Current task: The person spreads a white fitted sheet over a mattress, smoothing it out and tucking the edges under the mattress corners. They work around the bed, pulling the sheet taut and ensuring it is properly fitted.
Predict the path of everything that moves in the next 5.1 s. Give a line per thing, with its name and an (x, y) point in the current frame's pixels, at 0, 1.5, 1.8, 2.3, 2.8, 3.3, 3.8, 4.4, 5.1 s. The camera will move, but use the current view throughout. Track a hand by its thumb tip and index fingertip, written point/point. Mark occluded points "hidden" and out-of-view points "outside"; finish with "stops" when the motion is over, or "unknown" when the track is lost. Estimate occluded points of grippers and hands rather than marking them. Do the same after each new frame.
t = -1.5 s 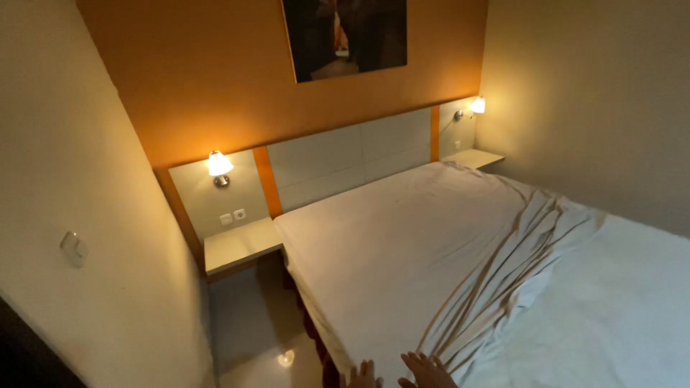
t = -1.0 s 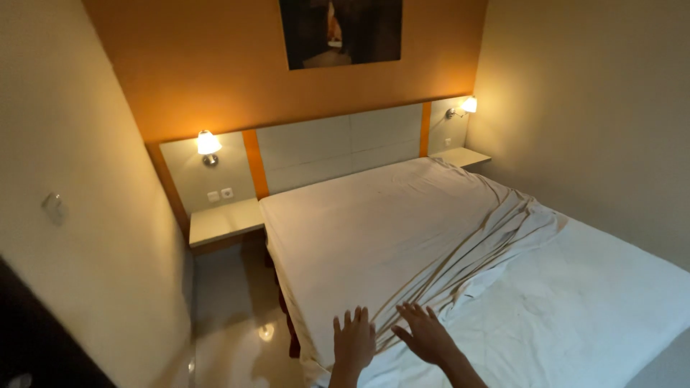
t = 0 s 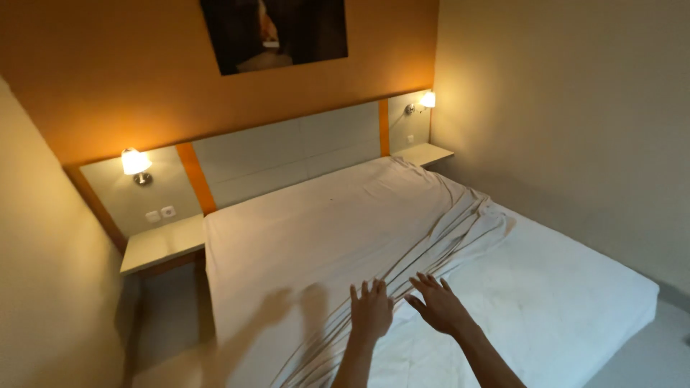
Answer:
white fitted sheet: (350, 246) (350, 246) (350, 246) (350, 246) (350, 246) (350, 246) (350, 246) (350, 246) (438, 194)
left hand: (391, 304)/(381, 285) (547, 200)/(535, 190) (561, 188)/(547, 180) (578, 183)/(563, 176) (578, 155)/(566, 149) (564, 161)/(551, 156) (530, 173)/(519, 170) (470, 200)/(461, 191) (461, 213)/(455, 207)
right hand: (408, 297)/(412, 278) (568, 190)/(563, 182) (582, 178)/(573, 171) (602, 170)/(590, 165) (597, 142)/(586, 137) (576, 142)/(563, 138) (544, 148)/(530, 144) (479, 191)/(468, 182) (461, 205)/(453, 203)

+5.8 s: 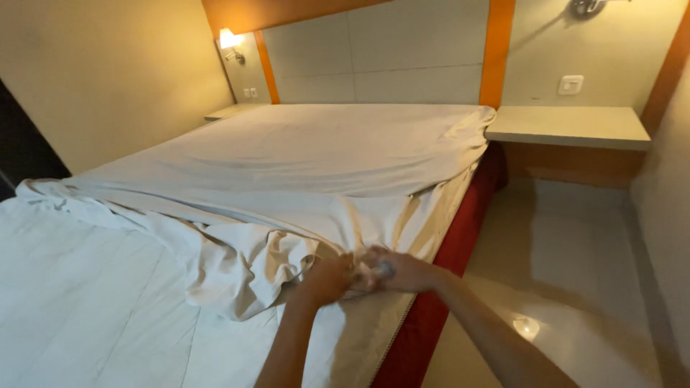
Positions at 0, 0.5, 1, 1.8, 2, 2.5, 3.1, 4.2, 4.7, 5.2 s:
white fitted sheet: (296, 178) (297, 176) (306, 161) (291, 147) (290, 150) (286, 150) (306, 146) (333, 141) (334, 141) (324, 151)
left hand: (369, 284)/(353, 267) (374, 244)/(349, 220) (375, 201)/(361, 177) (378, 209)/(381, 195) (382, 210)/(382, 198) (377, 211)/(379, 198) (420, 192)/(408, 168) (416, 174)/(417, 153) (418, 168)/(408, 156) (414, 177)/(414, 160)
right hand: (368, 288)/(360, 257) (373, 236)/(389, 203) (376, 206)/(392, 179) (390, 206)/(386, 187) (391, 206)/(388, 190) (390, 209)/(384, 195) (422, 183)/(419, 155) (435, 174)/(426, 148) (437, 164)/(429, 148) (439, 180)/(432, 165)

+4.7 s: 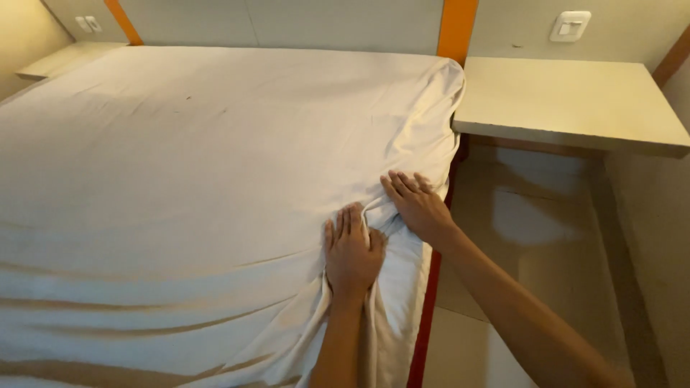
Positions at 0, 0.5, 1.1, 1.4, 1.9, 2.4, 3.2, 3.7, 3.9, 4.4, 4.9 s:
white fitted sheet: (205, 194) (191, 210) (193, 247) (184, 253) (174, 236) (168, 254) (169, 271) (150, 272) (127, 292) (109, 342) (156, 258)
left hand: (371, 230)/(352, 203) (365, 229)/(362, 199) (432, 299)/(415, 272) (408, 277)/(398, 247) (346, 261)/(344, 238) (359, 292)/(365, 267) (351, 315)/(337, 289) (329, 310)/(329, 279) (332, 328)/(332, 299) (339, 363)/(342, 344) (313, 267)/(320, 252)
right hand: (401, 203)/(386, 175) (405, 224)/(392, 198) (437, 279)/(426, 247) (422, 275)/(410, 236) (373, 265)/(352, 236) (391, 291)/(375, 269) (370, 314)/(351, 280) (369, 309)/(339, 281) (372, 329)/(342, 307) (389, 376)/(364, 352) (350, 259)/(332, 229)

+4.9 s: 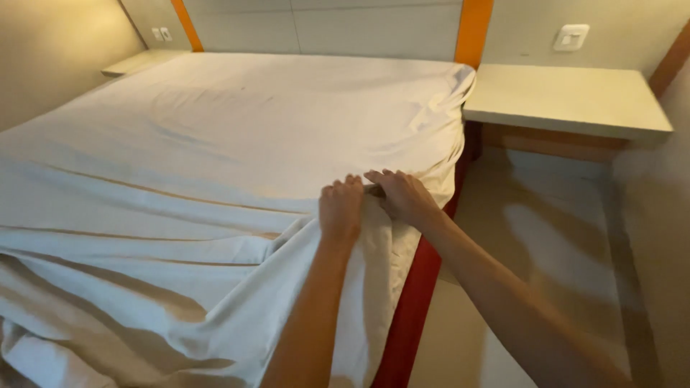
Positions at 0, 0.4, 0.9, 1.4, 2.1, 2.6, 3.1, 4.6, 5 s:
white fitted sheet: (243, 178) (243, 160) (250, 178) (242, 180) (200, 202) (205, 207) (206, 181) (211, 182) (202, 183)
left hand: (352, 197)/(358, 187) (374, 212)/(362, 204) (364, 229)/(368, 213) (352, 233)/(357, 213) (385, 294)/(381, 285) (351, 246)/(350, 224) (328, 233)/(328, 210) (304, 259)/(308, 240) (295, 261)/(301, 259)
right hand: (380, 198)/(368, 175) (368, 205)/(365, 174) (382, 233)/(360, 202) (377, 231)/(359, 207) (406, 296)/(377, 280) (383, 234)/(366, 203) (345, 220)/(331, 205) (317, 259)/(311, 234) (323, 262)/(311, 247)

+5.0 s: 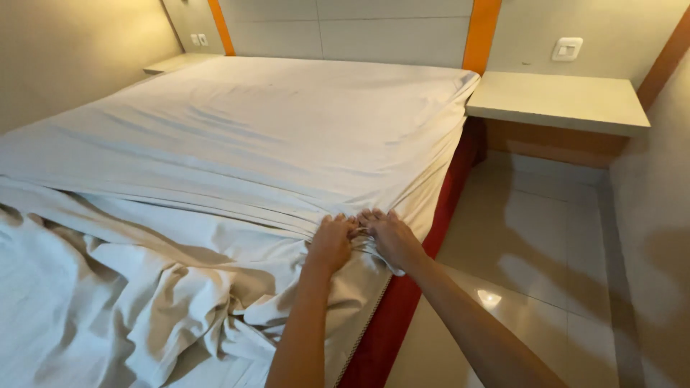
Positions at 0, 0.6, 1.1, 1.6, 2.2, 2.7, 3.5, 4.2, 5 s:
white fitted sheet: (259, 167) (252, 176) (255, 166) (256, 157) (256, 157) (288, 145) (295, 167) (285, 158) (264, 154)
left hand: (350, 231)/(353, 231) (348, 244)/(354, 227) (355, 257)/(349, 229) (354, 259)/(346, 231) (397, 217)/(389, 186) (365, 205)/(360, 210) (344, 225)/(353, 194) (333, 255)/(340, 225) (325, 252)/(324, 220)
right hand: (375, 233)/(364, 220) (364, 252)/(363, 221) (372, 246)/(369, 215) (385, 241)/(384, 212) (419, 194)/(422, 159) (392, 180)/(396, 156) (386, 219)/(380, 189) (381, 254)/(371, 223) (331, 234)/(350, 202)

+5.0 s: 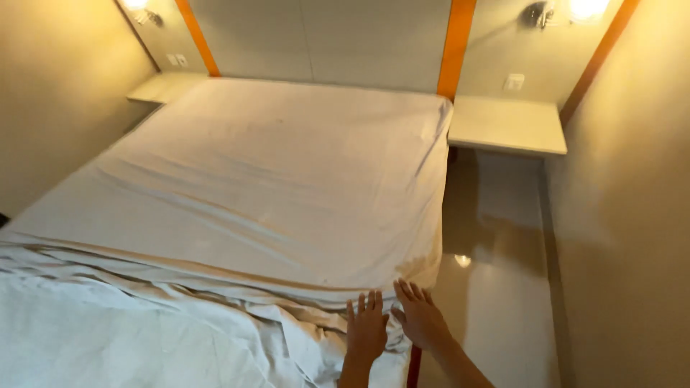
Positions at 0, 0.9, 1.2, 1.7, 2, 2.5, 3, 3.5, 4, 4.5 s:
white fitted sheet: (280, 205) (280, 205) (280, 205) (280, 205) (280, 205) (275, 208) (269, 215) (264, 210) (267, 220) (281, 230)
left hand: (386, 317)/(378, 292) outside/(341, 363) outside/(315, 368) outside/(287, 379) (294, 363)/(301, 352) (321, 336)/(326, 307) (319, 354)/(330, 334) outside/(327, 366) (313, 368)/(323, 351) (330, 354)/(331, 332)
right hand: (393, 310)/(398, 281) outside/(399, 352) outside/(395, 350) outside/(360, 377) (346, 385)/(352, 356) (338, 356)/(340, 313) (340, 365)/(334, 340) outside/(332, 370) (331, 372)/(341, 343) (348, 358)/(337, 337)

